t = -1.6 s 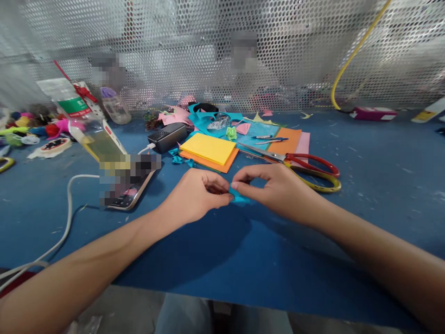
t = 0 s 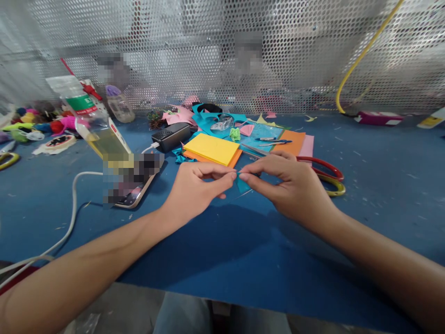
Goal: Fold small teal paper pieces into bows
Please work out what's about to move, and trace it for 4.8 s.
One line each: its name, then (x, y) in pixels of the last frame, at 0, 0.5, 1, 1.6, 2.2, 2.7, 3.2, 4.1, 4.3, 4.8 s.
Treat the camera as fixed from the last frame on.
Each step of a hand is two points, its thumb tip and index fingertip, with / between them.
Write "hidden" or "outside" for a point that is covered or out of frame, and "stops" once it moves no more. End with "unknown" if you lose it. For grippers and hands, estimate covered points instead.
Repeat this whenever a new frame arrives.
left hand: (240, 177)/(239, 177) (243, 183)/(240, 173) (241, 189)/(236, 198) (241, 177)/(242, 177) (239, 177)/(239, 172) (243, 183)/(241, 174) (240, 178)/(237, 177) (234, 181)/(237, 178) (239, 185)/(233, 176) (236, 183)/(241, 176)
right hand: (244, 175)/(240, 181) (248, 170)/(249, 175) (246, 173)/(246, 176) (246, 173)/(247, 178) (248, 173)/(247, 175) (246, 175)/(244, 179) (247, 174)/(248, 178) (247, 174)/(245, 178) (241, 179)/(239, 181) (242, 182)/(241, 179)

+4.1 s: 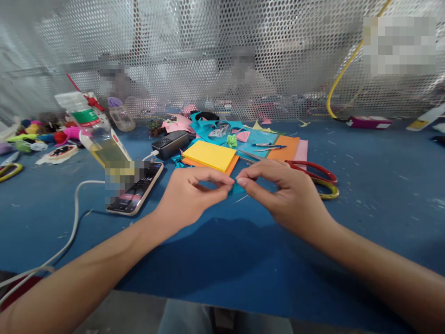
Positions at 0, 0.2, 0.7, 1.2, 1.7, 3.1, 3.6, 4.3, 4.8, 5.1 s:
folded teal paper piece: (236, 188) (232, 185) (236, 187) (233, 188) (238, 182) (235, 176) stops
left hand: (229, 186)/(232, 183) (234, 190)/(229, 182) (231, 188)/(236, 181) (231, 187)/(237, 185) (227, 188)/(238, 190) (229, 187)/(226, 180) (230, 188)/(226, 177) stops
right hand: (241, 179)/(239, 183) (236, 184)/(234, 186) (237, 187)/(236, 184) (241, 186)/(239, 188) (250, 183)/(228, 174) (246, 194)/(237, 176) (244, 187)/(245, 178) (251, 185)/(248, 184) (244, 188)/(250, 167) (243, 185)/(247, 174)

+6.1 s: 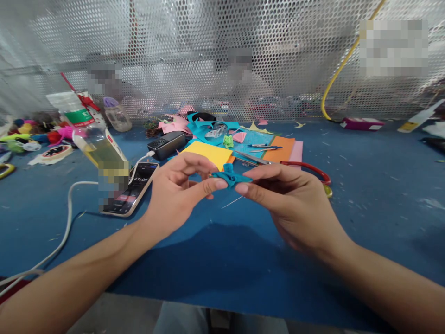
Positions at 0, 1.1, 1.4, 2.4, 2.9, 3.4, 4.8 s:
folded teal paper piece: (231, 177) (230, 187) (234, 193) (232, 196) (229, 192) (229, 189) (228, 184)
left hand: (225, 183)/(213, 171) (224, 187)/(225, 190) (228, 190)/(232, 187) (227, 188)/(229, 191) (223, 183)/(226, 182) (223, 187)/(227, 190) (223, 188)/(226, 188)
right hand: (237, 188)/(249, 178) (233, 183)/(233, 180) (234, 183)/(232, 186) (234, 186)/(233, 190) stops

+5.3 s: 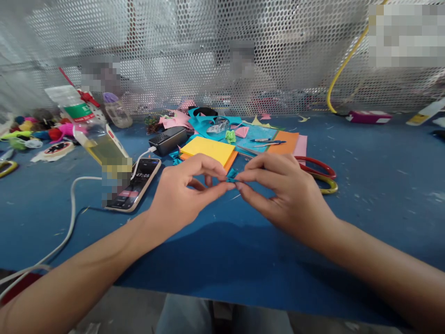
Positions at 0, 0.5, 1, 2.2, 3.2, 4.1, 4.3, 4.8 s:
folded teal paper piece: (232, 175) (233, 175) (233, 176) (232, 180) (233, 178) (231, 181) (231, 182) (234, 187)
left hand: (231, 185)/(226, 176) (234, 186)/(234, 179) (226, 179)/(235, 176) (226, 180)/(227, 186) (227, 179)/(230, 183) (225, 180)/(228, 186) (227, 180)/(228, 188) (230, 184)/(234, 188)

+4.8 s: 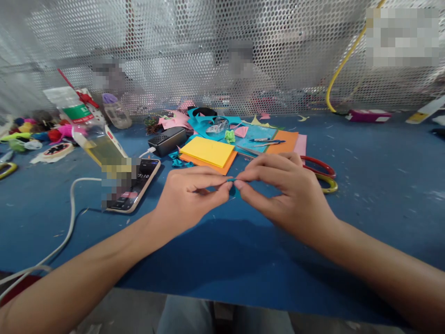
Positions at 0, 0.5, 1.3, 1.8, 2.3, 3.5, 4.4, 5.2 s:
folded teal paper piece: (233, 187) (231, 184) (231, 174) (229, 178) (232, 183) (228, 179) (233, 171) (226, 178)
left hand: (229, 185)/(233, 189) (229, 184)/(230, 189) (230, 183)/(226, 182) (231, 186)/(223, 184) (224, 185)/(231, 182) (230, 188)/(228, 191) (223, 179)/(231, 175) (218, 175)/(230, 170)
right hand: (237, 181)/(238, 185) (237, 180)/(238, 184) (239, 179)/(241, 184) (236, 182)/(236, 188) (238, 178)/(240, 183) (236, 189)/(236, 189) (245, 183)/(233, 165) (248, 166)/(242, 167)

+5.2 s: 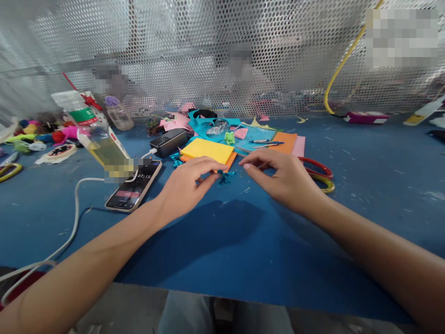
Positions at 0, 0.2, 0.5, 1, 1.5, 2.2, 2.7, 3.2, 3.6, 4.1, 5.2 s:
folded teal paper piece: (225, 177) (224, 193) (233, 203) (233, 203) (233, 203) (233, 203) (232, 202) (241, 189) (236, 180) (230, 176) (225, 185)
creased teal paper piece: hidden (191, 167) (191, 167) (191, 168) (225, 175) (232, 177) (244, 185) (254, 166) (257, 170) (237, 213) (241, 189)
left hand: (218, 175)/(230, 170) (216, 187)/(232, 181) (216, 184)/(228, 182) (190, 171)/(193, 165) (223, 179)/(225, 164) (228, 181)/(223, 158) (237, 205)/(235, 196) (234, 197)/(236, 193) (233, 186)/(233, 186) (227, 177)/(224, 171) (230, 173)/(230, 179)
right hand: (247, 166)/(241, 167) (244, 170)/(241, 172) (240, 178)/(237, 181) (239, 179)/(237, 183) (228, 189)/(227, 168) (234, 183)/(233, 177) (240, 171)/(240, 174) (249, 154)/(243, 144) (247, 158)/(246, 154) (230, 197)/(229, 198) (236, 180)/(239, 180)

